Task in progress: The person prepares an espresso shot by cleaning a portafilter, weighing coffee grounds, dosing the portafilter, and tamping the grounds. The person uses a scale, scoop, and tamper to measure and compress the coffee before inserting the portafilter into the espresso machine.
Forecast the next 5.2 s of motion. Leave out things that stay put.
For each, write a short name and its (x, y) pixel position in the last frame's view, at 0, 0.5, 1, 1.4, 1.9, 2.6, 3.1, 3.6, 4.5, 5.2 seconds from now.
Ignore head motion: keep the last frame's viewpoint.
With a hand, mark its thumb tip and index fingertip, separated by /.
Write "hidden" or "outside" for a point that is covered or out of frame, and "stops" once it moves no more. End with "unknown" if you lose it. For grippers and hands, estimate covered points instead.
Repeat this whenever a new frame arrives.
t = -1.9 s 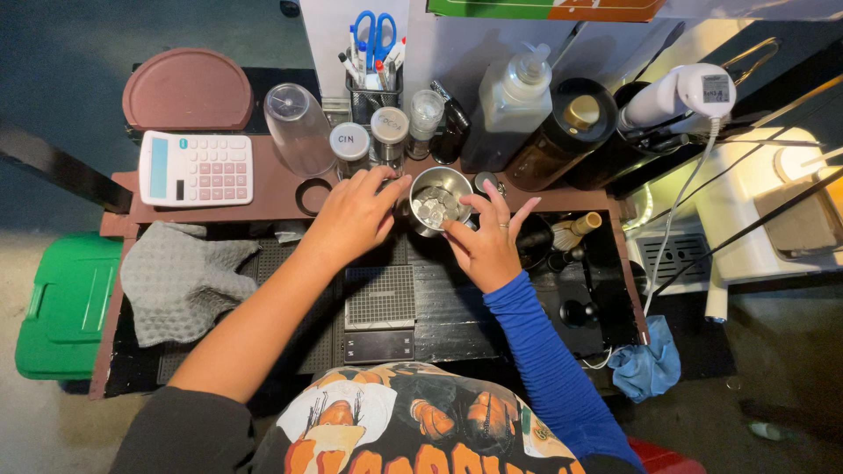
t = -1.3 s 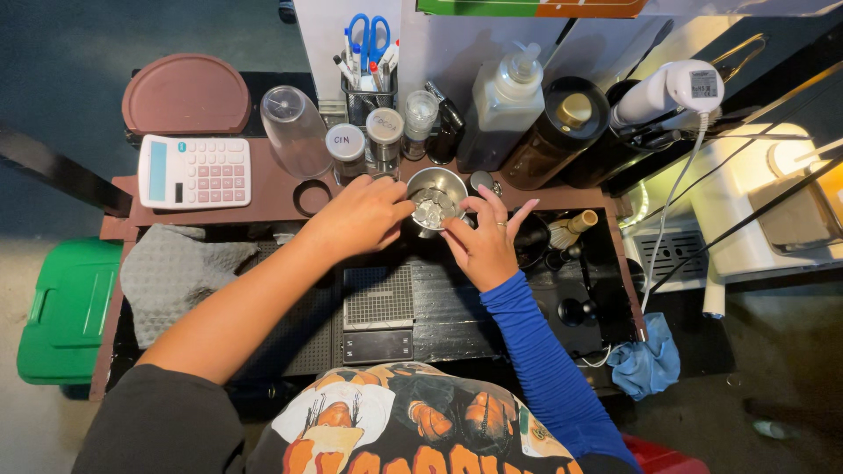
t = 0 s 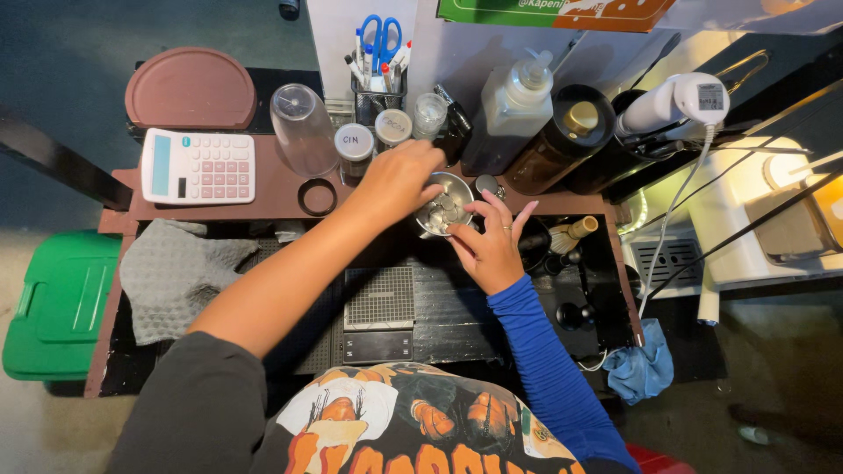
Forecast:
steel mug with coins: (444, 205) (436, 208) (461, 231) (480, 243) (451, 257) (415, 171) (413, 184) stops
portafilter with cream handle: (709, 296) (709, 296) (709, 296) (709, 296) (709, 296) (709, 296) (709, 296) (695, 314) (663, 380) (476, 387)
steel filter basket: hidden hidden hidden hidden hidden hidden hidden hidden (650, 353) (475, 381)
left hand: (440, 190)/(434, 170) (449, 184)/(447, 177) (397, 238)/(380, 246) (406, 263)/(389, 278) (400, 243)/(389, 268) (380, 289)/(358, 307) (493, 314)/(491, 325) (559, 357)/(561, 346) (522, 381)/(517, 376) (442, 407)/(442, 404)
right hand: (451, 239)/(451, 232) (453, 240)/(456, 231) (467, 261)/(471, 251) (484, 286)/(478, 272) (456, 299)/(439, 290) (408, 196)/(416, 188) (621, 292)/(607, 285) (713, 311)/(696, 300) (598, 388)/(597, 383) (482, 452)/(496, 440)

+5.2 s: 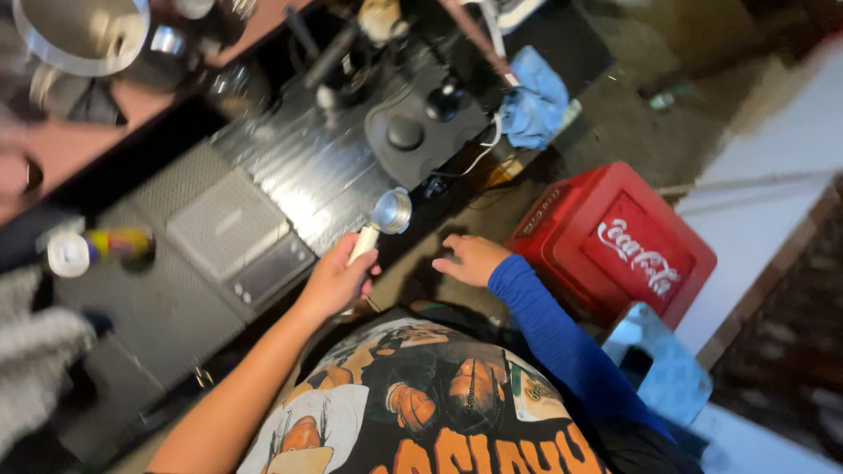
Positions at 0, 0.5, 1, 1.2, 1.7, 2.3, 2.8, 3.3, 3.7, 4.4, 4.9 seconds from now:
portafilter with cream handle: (375, 230) (253, 374) outside outside (188, 424) (162, 423) (162, 421) (145, 420) (172, 392) (172, 398) (173, 378)
dark gray cloth: hidden hidden (188, 314) (218, 296) (242, 328) (186, 353) (180, 351) (203, 313) (211, 314) (200, 321) (201, 350)
steel filter basket: (391, 211) (272, 313) (179, 451) (185, 436) (222, 346) hidden hidden (189, 341) (203, 329) (191, 328) (182, 327)
left hand: (372, 256)/(372, 252) (283, 360)/(288, 349) outside/(217, 473) outside/(219, 458) (239, 375)/(247, 376) (209, 369)/(220, 374) (211, 367)/(220, 371) (205, 371)/(194, 372) (217, 361)/(211, 363) (208, 363)/(203, 363) (206, 355)/(216, 357)
right hand: (435, 265)/(445, 245) (337, 295)/(334, 286) (181, 319)/(201, 296) (235, 295)/(240, 285) (266, 329)/(267, 328) (223, 360)/(232, 352) (207, 352)/(212, 341) (229, 312)/(245, 299) (213, 321)/(220, 314) (221, 322)/(210, 310) (215, 328)/(215, 313)

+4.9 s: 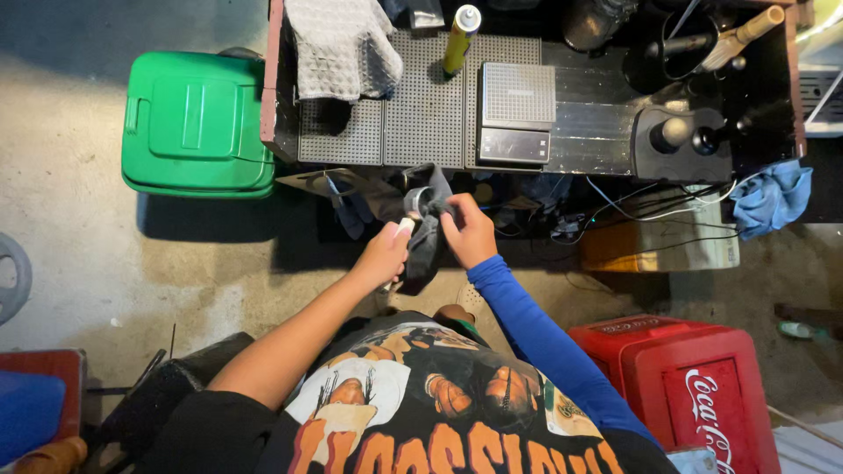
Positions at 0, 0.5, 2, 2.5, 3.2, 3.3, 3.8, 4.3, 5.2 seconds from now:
portafilter with cream handle: (408, 224) (417, 229) (518, 201) (624, 151) (653, 128) stops
dark gray cloth: (425, 224) (438, 198) hidden (444, 213) hidden hidden hidden hidden hidden
small steel dosing cup: hidden hidden outside outside outside outside (635, 88) (544, 109) (544, 109)
steel filter basket: (418, 201) hidden (530, 172) (617, 125) (646, 111) stops
left hand: (406, 235)/(403, 244) (421, 234)/(409, 238) (500, 207)/(511, 226) (592, 200)/(581, 206) (538, 144)/(525, 175) (529, 142)/(516, 171) (487, 133)/(476, 159) (488, 170)/(468, 165) (521, 147)/(496, 153)
right hand: (444, 217)/(451, 207) (441, 222)/(440, 221) (528, 219)/(514, 213) (609, 153)/(619, 169) (679, 1)/outside (684, 11)/outside (602, 103)/(645, 62) (545, 133)/(607, 79) outside

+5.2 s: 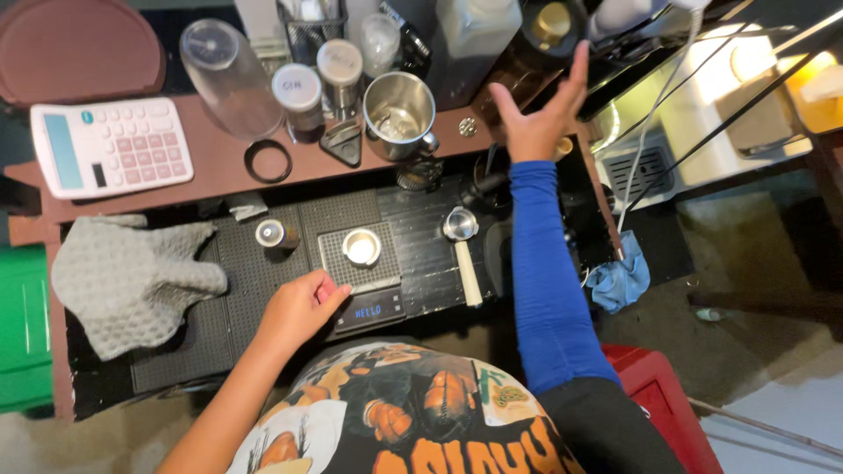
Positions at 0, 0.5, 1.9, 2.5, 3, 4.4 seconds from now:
clear jar of coffee grounds: (531, 68) (532, 69) (528, 257) (552, 273) (437, 319) (240, 312)
black jar lid with gold knob: (553, 25) (574, 41) (605, 273) (622, 291) (497, 326) (551, 224)
left hand: (347, 292)/(328, 299) (360, 289)/(345, 295) (500, 296)/(535, 218) (531, 305)/(562, 234) (432, 353)/(433, 282) (262, 340)/(139, 320)
right hand: (494, 88)/(586, 48) (510, 89)/(589, 65) (607, 322)/(641, 236) (620, 376)/(735, 323) (476, 357)/(473, 283) (533, 224)/(577, 208)

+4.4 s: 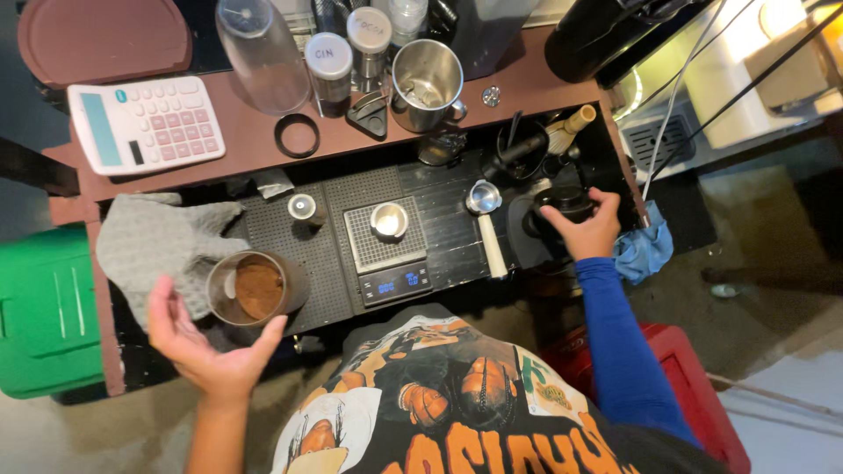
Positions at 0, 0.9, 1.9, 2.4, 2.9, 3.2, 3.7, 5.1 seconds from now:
black jar lid with gold knob: (565, 208) (543, 206) stops
black triangular holder: (369, 115) (365, 109) (296, 162) (328, 155) (358, 125) (347, 117) stops
steel filter basket: (483, 198) (483, 198) (483, 198) (483, 198) (483, 198) (483, 198) (483, 198) (502, 199)
steel filter basket: hidden hidden hidden (368, 136) (473, 232) (485, 209) (489, 220) hidden
left hand: (279, 315)/(164, 291) (382, 131)/(341, 103) (313, 190)/(272, 149) (342, 184)/(306, 144) (372, 149)/(339, 119) (359, 138)/(312, 104) (376, 208)/(348, 183) (479, 258)/(478, 244)
right hand: (547, 208)/(593, 192) (464, 203)/(488, 166) (349, 105)/(357, 64) (356, 145)/(383, 118) (464, 247)/(482, 218) (496, 237)/(495, 212) (496, 219)/(468, 221) (586, 217)/(589, 219)

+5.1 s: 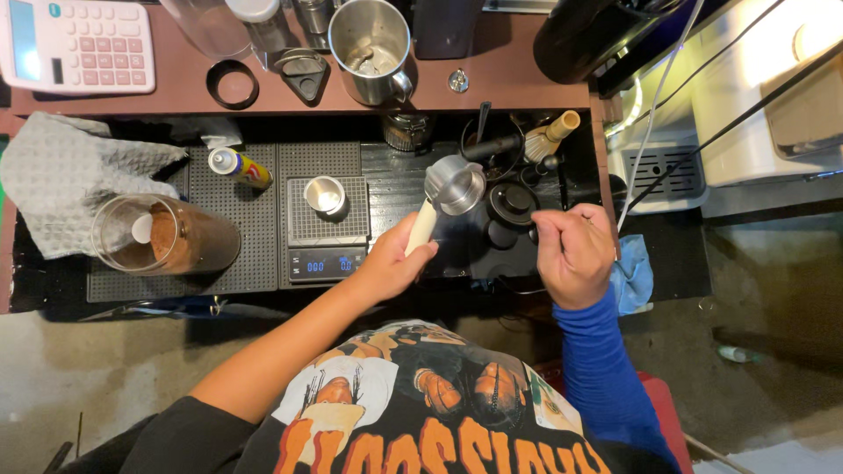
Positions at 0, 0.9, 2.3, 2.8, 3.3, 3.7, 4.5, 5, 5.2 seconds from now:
portafilter with cream handle: (432, 212) (486, 201) (507, 231) (536, 263) (511, 237) (420, 248) (317, 286) (360, 269) (377, 265)
steel filter basket: (457, 186) (510, 178) (532, 209) (650, 259) (643, 230) (631, 215) stops
steel filter basket: hidden hidden (415, 241) (415, 241) (415, 241) (415, 241) (367, 241) (392, 243) (413, 241)
left hand: (432, 249)/(434, 234) (469, 241)/(466, 225) (477, 272)/(475, 270) (497, 290)/(494, 290) (474, 274)/(472, 270) (408, 285)/(407, 282) (335, 310)/(334, 307) (368, 298)/(372, 293) (382, 294)/(381, 290)
right hand: (541, 215)/(542, 217) (487, 226)/(501, 187) (521, 238)/(529, 230) (652, 264)/(658, 267) (654, 236)/(656, 240) (495, 206)/(496, 200) (381, 263)/(388, 228) (392, 276)/(388, 260) (403, 269)/(403, 261)

